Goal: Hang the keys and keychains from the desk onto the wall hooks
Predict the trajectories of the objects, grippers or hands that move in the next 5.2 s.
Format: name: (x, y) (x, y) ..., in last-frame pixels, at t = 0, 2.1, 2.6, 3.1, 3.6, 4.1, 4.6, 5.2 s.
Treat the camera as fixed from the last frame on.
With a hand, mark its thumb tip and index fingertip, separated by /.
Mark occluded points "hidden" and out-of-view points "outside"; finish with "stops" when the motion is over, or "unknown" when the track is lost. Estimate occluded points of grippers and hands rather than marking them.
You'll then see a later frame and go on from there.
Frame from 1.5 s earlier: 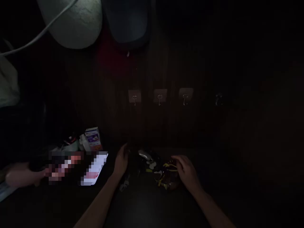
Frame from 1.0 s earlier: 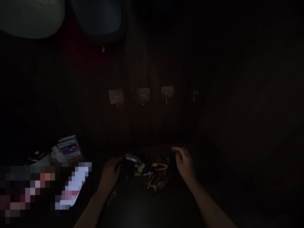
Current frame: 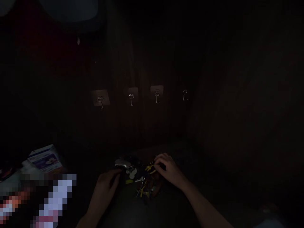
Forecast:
keys on yellow cord loop: (151, 168) (192, 100) (191, 102) (184, 107) (185, 112) (185, 109) stops
right hand: (155, 165)/(155, 169) (191, 99)/(190, 99) (185, 100)/(185, 100) (187, 103)/(182, 105) (186, 115)/(186, 110) (187, 124)/(188, 118) (178, 138)/(176, 132) (157, 160)/(151, 158)

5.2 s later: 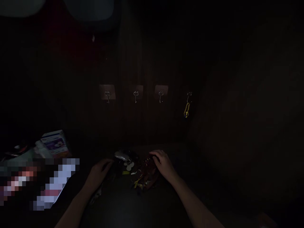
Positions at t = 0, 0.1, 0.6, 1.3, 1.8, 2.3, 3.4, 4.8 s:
red and yellow braided tassel keychain: (138, 182) (138, 182) (138, 182) (138, 182) (142, 161) (144, 151) (157, 153) (193, 113)
left hand: (112, 163)/(115, 162) (112, 162)/(115, 163) (113, 157)/(116, 154) (138, 160)/(139, 161) (127, 155)/(128, 149) (132, 158)/(130, 151) (129, 158)/(128, 150) (132, 163)/(135, 159)
right hand: (154, 156)/(148, 154) (153, 157)/(148, 151) (151, 157)/(149, 157) (149, 152)/(148, 151) (142, 157)/(140, 154) (149, 151)/(144, 147) (158, 146)/(155, 141) (196, 102)/(197, 99)

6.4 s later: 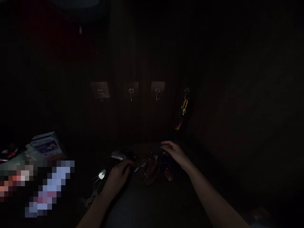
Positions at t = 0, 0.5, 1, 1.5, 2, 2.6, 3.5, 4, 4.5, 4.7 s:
keys on thin orange-red cord: (141, 167) (141, 167) (145, 164) (145, 161) (141, 159) (142, 159) (146, 157) (165, 138) (190, 105) (190, 105)
left hand: (128, 167)/(134, 165) (135, 170)/(141, 165) (138, 171)/(142, 169) (136, 167)/(141, 157) (139, 162)/(141, 156) (138, 163)/(140, 155) (140, 165)/(139, 154) (136, 164)/(139, 162) (136, 165)/(140, 163) (137, 166)/(141, 166)
right hand: (163, 146)/(161, 144) (152, 156)/(147, 156) (152, 165)/(151, 164) (147, 159)/(148, 161) (147, 153)/(147, 154) (147, 152)/(148, 153) (154, 150)/(153, 148) (175, 134)/(171, 128) (193, 105)/(193, 98) (194, 101)/(192, 92)

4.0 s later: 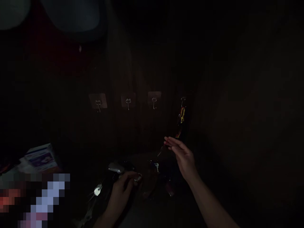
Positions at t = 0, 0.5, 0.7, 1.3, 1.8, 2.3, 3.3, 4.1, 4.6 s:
keys on thin orange-red cord: (162, 149) (187, 115) (187, 114) (182, 116) stops
keys on red ribbon loop: (149, 181) (149, 181) (149, 181) (149, 181) (149, 181) (149, 181) (139, 178) (130, 179) (139, 170)
left hand: (134, 178)/(137, 175) (134, 178)/(138, 176) (135, 180)/(139, 179) (135, 181)/(140, 180) (135, 181)/(140, 179) (133, 179)/(138, 175) (127, 178)/(131, 175) (123, 177)/(131, 171) (134, 177)/(141, 183)
right hand: (173, 145)/(169, 138) (190, 114)/(190, 107) (191, 110)/(188, 101) (182, 115)/(184, 104) (181, 126)/(184, 116) (170, 143)/(168, 135) (144, 177)/(138, 177) (134, 186)/(133, 186) (145, 162)/(146, 163)

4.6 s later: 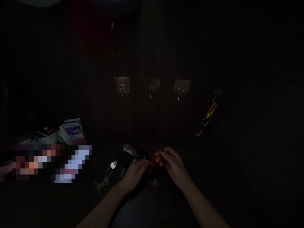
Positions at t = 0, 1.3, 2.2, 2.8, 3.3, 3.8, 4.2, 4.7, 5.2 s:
keys on red ribbon loop: (155, 158) (153, 152) (160, 156) (192, 140) (217, 112) (219, 104) (214, 106) (213, 110) (212, 114)
left hand: (148, 163)/(154, 170) (146, 162)/(145, 150) (147, 161)/(144, 152) (145, 157)/(145, 156) stops
right hand: (161, 152)/(161, 153) (165, 149)/(165, 148) (171, 149)/(171, 148) (196, 137)/(192, 133) (219, 118)/(215, 107) (222, 109)/(218, 97) (216, 105)/(212, 101) (206, 121)/(207, 108) (198, 139)/(198, 127)

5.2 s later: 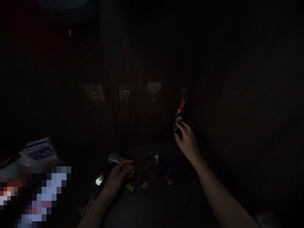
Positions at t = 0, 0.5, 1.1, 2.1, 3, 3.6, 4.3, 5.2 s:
brown strap keychain: (149, 178) (149, 178) (149, 178) (140, 167) (142, 158) (143, 157) (151, 154) (191, 117)
left hand: (132, 165)/(132, 162) (133, 168)/(135, 166) (138, 185)/(140, 183) (129, 165)/(131, 167) (130, 170)/(134, 162) (131, 174)/(133, 160) (132, 170)/(133, 160) (131, 169)/(133, 162)
right hand: (176, 133)/(174, 123) (170, 145)/(166, 141) (164, 149)/(158, 149) (148, 162)/(146, 162) (154, 147)/(153, 145) (156, 147)/(155, 143) (161, 142)/(160, 141) (192, 112)/(191, 112)

